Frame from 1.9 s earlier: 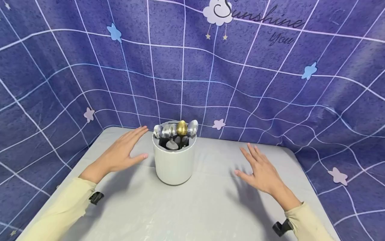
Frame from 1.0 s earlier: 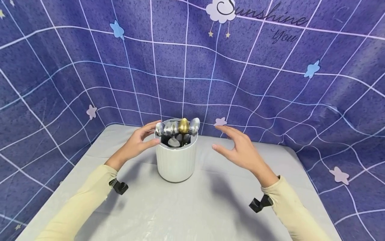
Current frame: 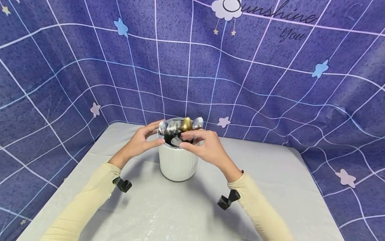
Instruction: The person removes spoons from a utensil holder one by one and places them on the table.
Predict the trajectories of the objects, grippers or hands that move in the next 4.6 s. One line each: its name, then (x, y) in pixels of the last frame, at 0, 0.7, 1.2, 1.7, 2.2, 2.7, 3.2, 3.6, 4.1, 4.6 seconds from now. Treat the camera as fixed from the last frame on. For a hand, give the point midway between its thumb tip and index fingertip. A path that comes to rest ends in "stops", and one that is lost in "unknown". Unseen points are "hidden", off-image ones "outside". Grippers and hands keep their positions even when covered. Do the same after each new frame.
small all-silver spoon: (176, 141) (175, 141) (177, 141) (178, 138) (179, 133) (182, 129) (189, 116) (206, 117) (218, 124) (219, 135)
right hand: (177, 141) (175, 143) (176, 142) (178, 138) (180, 131) (184, 123) (191, 106) (209, 103) (221, 111) (223, 120)

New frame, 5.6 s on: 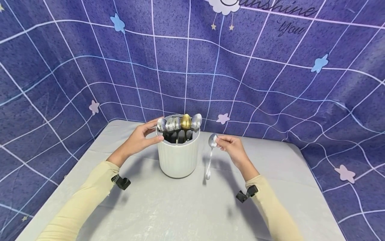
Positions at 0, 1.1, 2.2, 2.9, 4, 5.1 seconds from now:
small all-silver spoon: (211, 154) (208, 162) (206, 163) stops
right hand: (212, 139) (208, 147) (206, 150) (205, 152) (213, 151) (199, 122)

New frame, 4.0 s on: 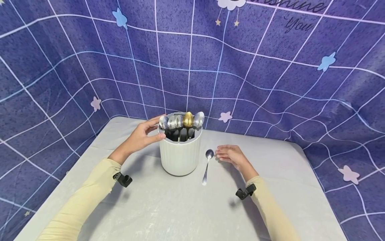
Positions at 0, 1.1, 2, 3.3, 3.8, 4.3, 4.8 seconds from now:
white-handled spoon: (199, 122) (199, 122) (198, 121) (198, 119) (197, 118) (194, 118) (192, 115)
right hand: (215, 150) (201, 121) (197, 120) (199, 116) (199, 113) (196, 109) (194, 101)

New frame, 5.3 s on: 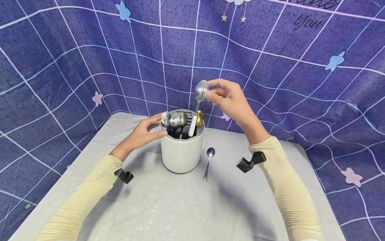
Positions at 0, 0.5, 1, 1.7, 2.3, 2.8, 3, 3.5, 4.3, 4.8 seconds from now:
white-handled spoon: (197, 108) (208, 107) (216, 114) (221, 133) (223, 146) (223, 153) (223, 155) (222, 158) stops
right hand: (201, 90) (212, 90) (221, 98) (226, 117) (226, 131) (226, 138) (225, 140) (224, 143) (223, 143) (222, 145)

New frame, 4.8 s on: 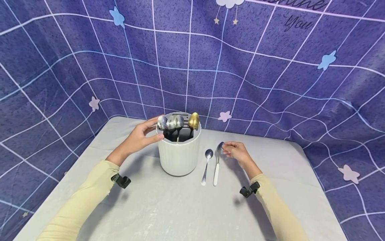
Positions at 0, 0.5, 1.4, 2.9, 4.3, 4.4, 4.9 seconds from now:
right hand: (219, 146) (218, 148) (220, 151) (201, 117) (191, 120) stops

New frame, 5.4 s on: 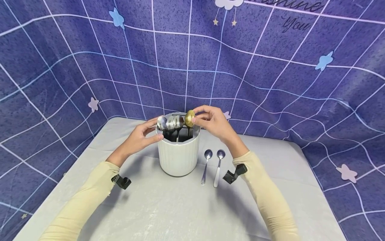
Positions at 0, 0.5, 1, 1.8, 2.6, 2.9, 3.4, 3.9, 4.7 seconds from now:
gold spoon: (189, 122) (189, 118) (189, 112) (205, 110) (222, 122) (226, 131) (229, 141) (228, 150) (232, 162)
right hand: (188, 117) (188, 108) (188, 98) (205, 93) (222, 108) (226, 115) (229, 127) (229, 135) (231, 147)

